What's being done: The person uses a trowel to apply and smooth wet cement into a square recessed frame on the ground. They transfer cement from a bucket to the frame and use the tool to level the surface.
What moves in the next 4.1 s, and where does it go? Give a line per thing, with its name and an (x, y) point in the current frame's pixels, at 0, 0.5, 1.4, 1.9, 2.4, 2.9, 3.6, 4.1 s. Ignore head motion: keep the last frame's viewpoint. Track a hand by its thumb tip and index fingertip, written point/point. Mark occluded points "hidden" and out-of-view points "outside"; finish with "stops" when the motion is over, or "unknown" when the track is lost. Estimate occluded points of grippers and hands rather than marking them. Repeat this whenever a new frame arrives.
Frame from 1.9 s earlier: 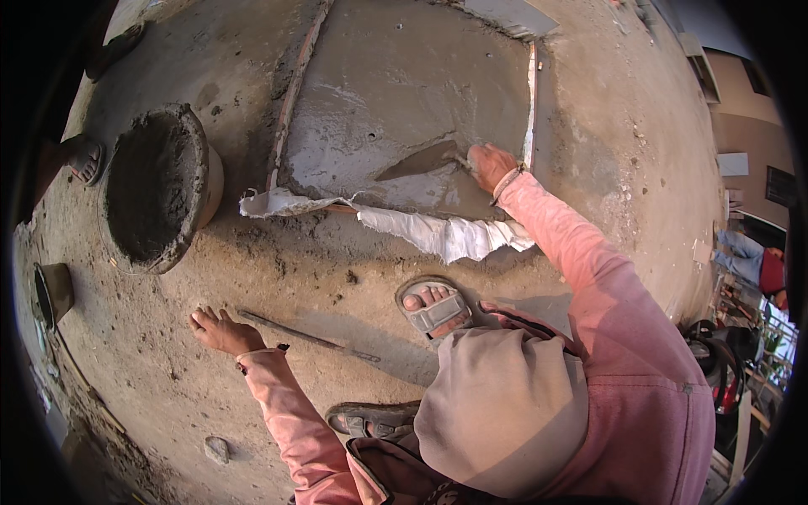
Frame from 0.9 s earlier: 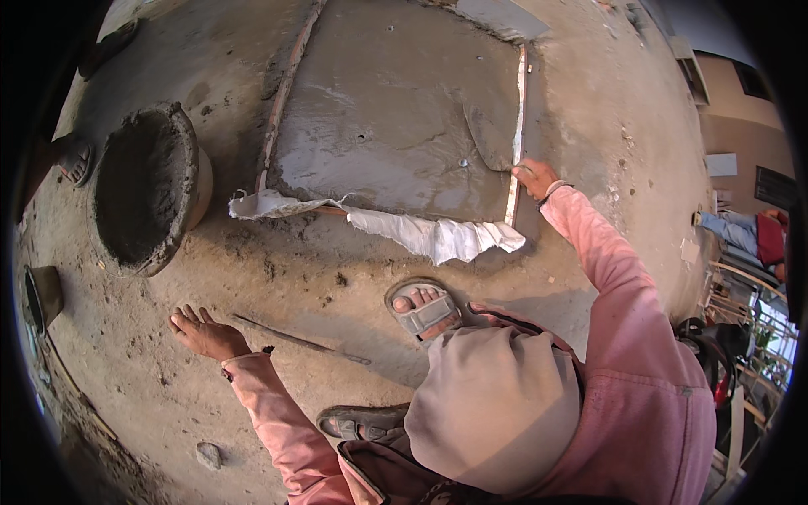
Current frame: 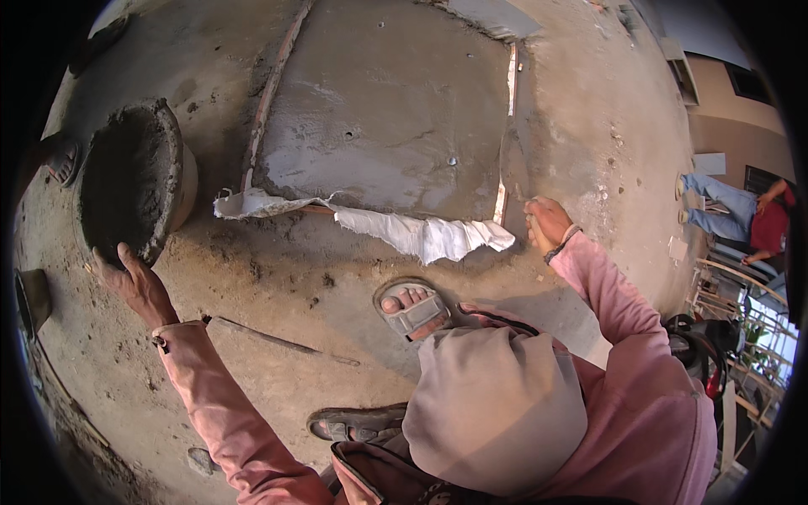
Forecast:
pointed trowel with wooden handle: (520, 181) (470, 195) (519, 199) (493, 158) (461, 161) (437, 138) (452, 191) (441, 178)
right hand: (525, 204)/(525, 213) (473, 193)/(469, 202) (551, 222)/(550, 213) (503, 131)/(504, 131) (487, 132)/(478, 125) (472, 157)/(473, 149) (482, 184)/(480, 178) (473, 179)/(472, 171)

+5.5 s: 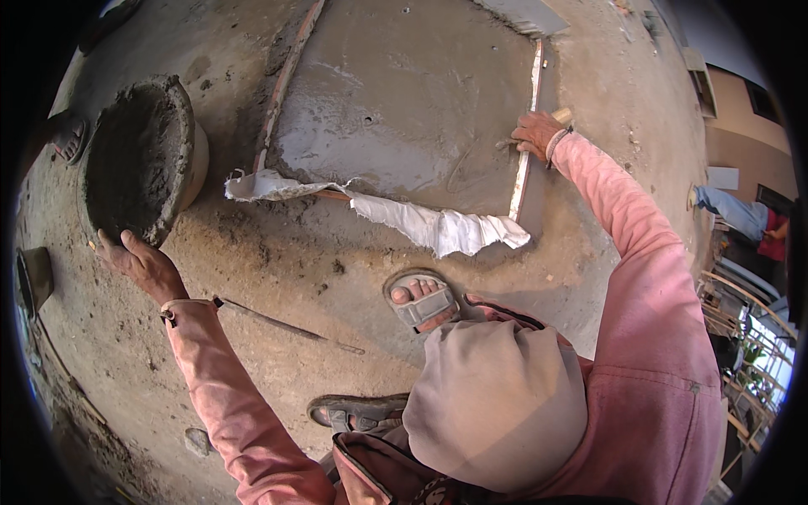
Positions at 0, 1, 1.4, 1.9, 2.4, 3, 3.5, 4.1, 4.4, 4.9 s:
pointed trowel with wooden handle: (490, 162) (417, 112) (412, 147) (438, 72) (496, 85) (498, 112) (464, 123) (427, 65) (515, 86) (432, 29)
right hand: (521, 150)/(517, 140) (453, 98)/(449, 89) (454, 139)/(454, 128) (465, 89)/(471, 85) (495, 101)/(505, 107) (491, 133)/(500, 134) (467, 156)/(478, 153) (429, 87)/(437, 91) (503, 86)/(497, 92) (417, 40)/(420, 43)

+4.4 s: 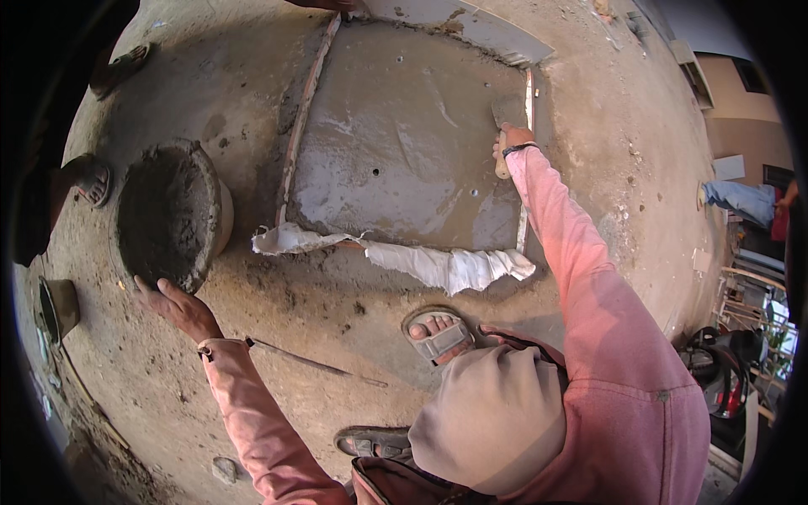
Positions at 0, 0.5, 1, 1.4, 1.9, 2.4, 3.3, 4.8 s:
pointed trowel with wooden handle: (509, 120) (427, 72) (345, 54) (359, 94) (359, 207) (449, 217) (494, 180) (450, 202)
right hand: (498, 121)/(493, 128) (414, 84)/(417, 86) (345, 81)/(351, 75) (374, 113)/(383, 120) (397, 208)/(394, 197) (495, 207)/(481, 197) (493, 151)/(492, 153) (482, 179)/(463, 172)

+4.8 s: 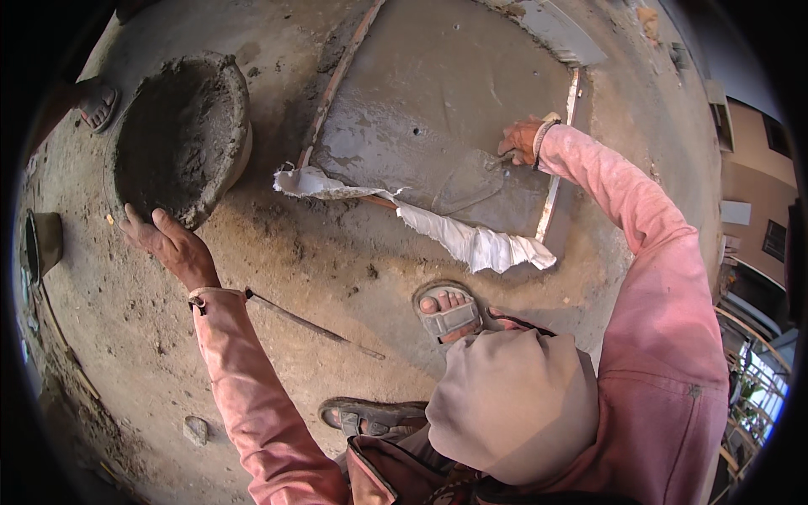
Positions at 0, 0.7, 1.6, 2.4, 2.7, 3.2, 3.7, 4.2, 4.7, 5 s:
pointed trowel with wooden handle: (480, 178) (523, 95) (520, 100) (553, 178) (581, 244) (603, 331) outside (147, 493) (178, 424) (184, 436)
cement-coated bucket with wire handle: (181, 143) hidden (182, 144) (178, 154) (178, 141) (177, 143) (141, 459) (164, 473) (153, 437) (160, 456)
right hand: (518, 162)/(499, 151) (541, 118)/(544, 110) (517, 122)/(528, 123) (537, 220)/(547, 215) (569, 293)/(580, 281) (600, 395)/(609, 368) outside (376, 431)/(391, 412) (318, 319)/(320, 303) (277, 345)/(293, 344)

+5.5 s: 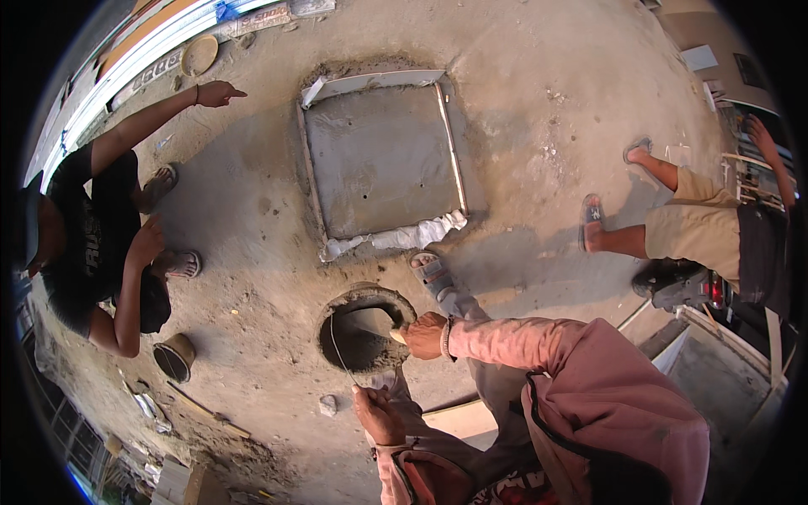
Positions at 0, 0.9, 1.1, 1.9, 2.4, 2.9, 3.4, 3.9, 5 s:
pointed trowel with wooden handle: (376, 324) (438, 142) (433, 131) (457, 149) (477, 156) (481, 152) (479, 152) (479, 155) (421, 116)
cement-coated bucket with wire handle: (366, 331) (273, 284) (258, 286) (259, 279) stops
left hand: (354, 390)/(369, 398) (249, 315)/(261, 318) (235, 316)/(246, 314) (386, 181)/(377, 180) (403, 119)/(400, 115) (400, 115)/(397, 113) (401, 119)/(399, 118) (398, 119)/(394, 117) (494, 267)/(492, 265)
right hand: (415, 347)/(415, 333) (457, 172)/(468, 161) (452, 153)/(458, 139) (482, 178)/(484, 168) (504, 186)/(503, 182) (507, 181)/(505, 174) (506, 183)/(504, 175) (505, 184)/(504, 179) (420, 134)/(424, 135)

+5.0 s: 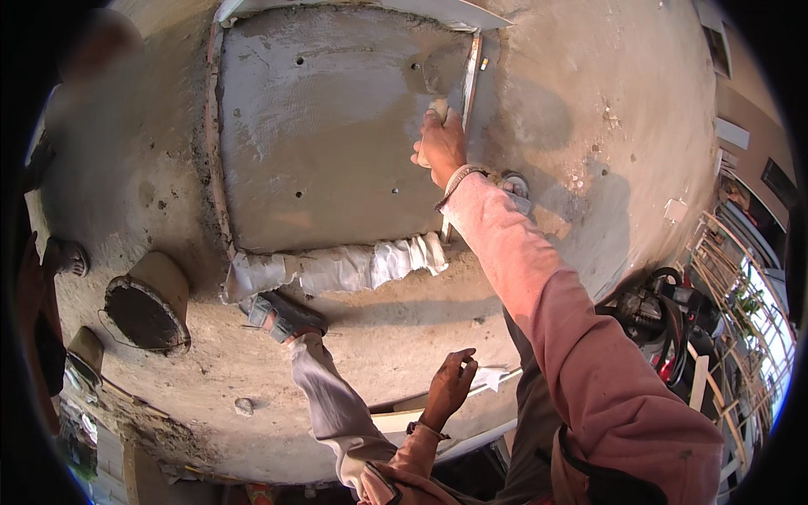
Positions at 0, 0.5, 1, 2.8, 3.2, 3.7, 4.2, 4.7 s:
pointed trowel with wooden handle: (442, 83) (399, 64) (399, 68) (254, 75) (268, 151) (280, 220) (285, 228) (415, 211)
left hand: (475, 364)/(472, 352) (474, 359)/(471, 347) (470, 355)/(469, 341) (467, 351)/(465, 334) stops
right hand: (429, 115)/(433, 116) (370, 93)/(376, 93) (368, 96)/(376, 96) (287, 109)/(300, 83) (311, 189)/(314, 159) (342, 220)/(324, 199) (345, 217)/(324, 200) (477, 193)/(452, 182)

